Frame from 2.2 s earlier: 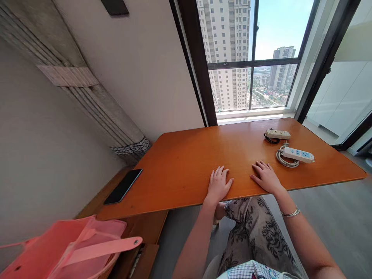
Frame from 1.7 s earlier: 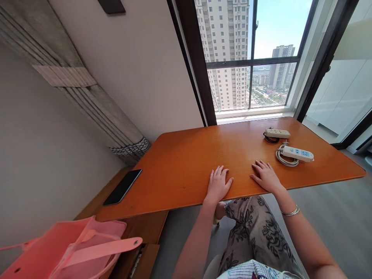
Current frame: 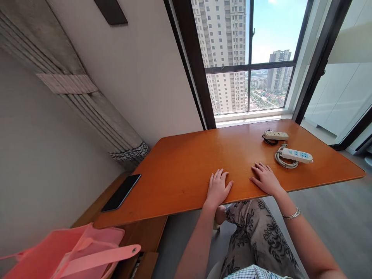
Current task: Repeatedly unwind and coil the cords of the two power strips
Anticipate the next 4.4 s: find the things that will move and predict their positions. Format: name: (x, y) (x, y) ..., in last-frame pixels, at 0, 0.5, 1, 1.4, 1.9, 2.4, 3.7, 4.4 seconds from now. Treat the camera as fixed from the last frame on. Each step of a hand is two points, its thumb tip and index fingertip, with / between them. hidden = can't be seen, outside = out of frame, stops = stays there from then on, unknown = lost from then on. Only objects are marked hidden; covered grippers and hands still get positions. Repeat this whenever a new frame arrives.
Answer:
white power strip with blue sockets: (297, 156) (297, 156) (297, 156) (297, 156) (297, 156) (296, 156) (252, 167) (256, 165)

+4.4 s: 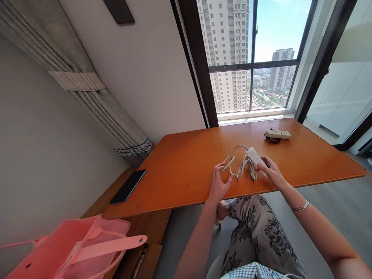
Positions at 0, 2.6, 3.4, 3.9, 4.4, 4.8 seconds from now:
white power strip with blue sockets: (258, 162) (311, 156) (310, 154) (317, 152) (319, 152) (323, 151)
left hand: (230, 176)/(226, 168) (150, 157)/(135, 143) (184, 150)/(182, 152) (176, 147)/(176, 152) (186, 164)/(184, 169) (203, 158)/(206, 152)
right hand: (257, 164)/(256, 160) (311, 159)/(315, 151) (312, 157)/(313, 148) (322, 152)/(317, 147) (319, 143)/(316, 142) (286, 143)/(286, 137)

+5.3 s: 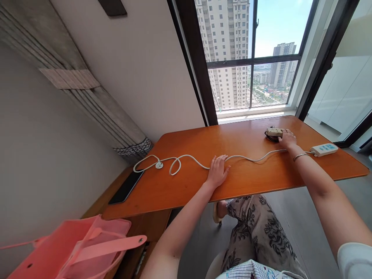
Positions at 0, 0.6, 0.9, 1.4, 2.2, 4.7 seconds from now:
beige power strip with black cord: (278, 133) (276, 132) (275, 133) (272, 134) (247, 123) (339, 162)
left hand: (229, 165)/(229, 157) (228, 165)/(228, 157) (228, 165)/(228, 160) (227, 167)/(229, 168) (254, 154)/(251, 153) (193, 160)/(195, 160)
right hand: (278, 137)/(281, 130) (276, 137)/(277, 129) (274, 138)/(277, 130) (269, 138)/(275, 132) (245, 129)/(242, 119) (347, 161)/(337, 156)

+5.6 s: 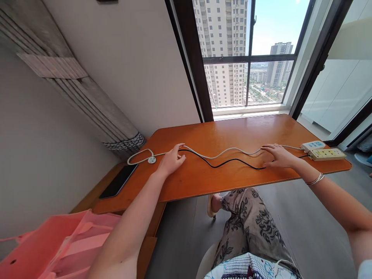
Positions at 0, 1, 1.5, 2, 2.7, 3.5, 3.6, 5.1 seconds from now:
white power strip with blue sockets: (313, 146) (313, 145) (314, 145) (283, 150) (269, 152) (239, 155) (240, 155) (231, 164)
beige power strip with black cord: (327, 154) (328, 155) (328, 156) (288, 163) (276, 163) (238, 169) (237, 169) (211, 180)
left hand: (184, 156)/(185, 145) (184, 161)/(186, 148) (185, 162)/(187, 148) (215, 148)/(214, 149) (248, 152)/(242, 145) (223, 142)/(221, 148) (223, 142)/(221, 148) (217, 143)/(214, 148)
right hand: (262, 165)/(259, 149) (244, 162)/(242, 157) (241, 132)/(245, 138) (243, 45)/(249, 69) (253, 3)/(254, 39) (273, 70)/(274, 68) (268, 77)/(273, 81) (292, 78)/(294, 80)

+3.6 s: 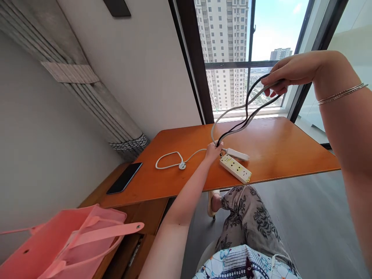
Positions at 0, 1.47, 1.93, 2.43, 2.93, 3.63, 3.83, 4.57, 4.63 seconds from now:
white power strip with blue sockets: (238, 155) (230, 164) (222, 167) (230, 157) (256, 174) (246, 169) (245, 168) (238, 163) (238, 163)
beige power strip with black cord: (235, 168) (211, 178) (198, 182) (213, 175) (230, 189) (226, 185) (224, 183) (223, 176) (223, 176)
left hand: (223, 143)/(220, 148) (217, 142)/(214, 147) (207, 137)/(204, 146) (218, 127)/(214, 139) unknown
right hand: (261, 84)/(265, 87) (286, 84)/(287, 86) (282, 101)/(281, 107) (252, 148)/(252, 152) (227, 107)/(226, 116) (236, 118)/(237, 120) (240, 127)/(238, 131) (241, 143)/(241, 132) (241, 143)/(241, 132)

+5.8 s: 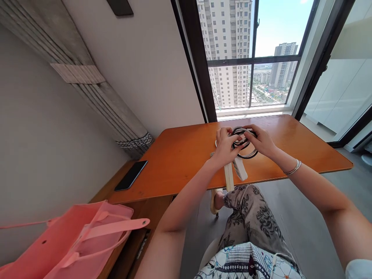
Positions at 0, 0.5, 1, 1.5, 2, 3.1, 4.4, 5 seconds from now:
white power strip with blue sockets: (240, 168) (250, 171) (230, 166) (224, 167) (215, 159) (207, 158) (177, 152) (172, 152)
beige power strip with black cord: (229, 175) (233, 173) (215, 165) (215, 166) (209, 169) (198, 159) (164, 153) (163, 151)
left hand: (242, 144)/(241, 142) (244, 136)/(241, 137) (237, 128)/(237, 130) (220, 114)/(223, 118) (222, 122)/(218, 120) (212, 157)/(201, 138) (186, 153)/(171, 138) (177, 151)/(168, 148)
right hand: (244, 132)/(242, 128) (246, 127)/(241, 131) (235, 145)/(237, 126) (225, 170)/(218, 149) (218, 152)/(216, 146) (211, 157)/(210, 153) (229, 169)/(229, 162) (230, 169)/(229, 162)

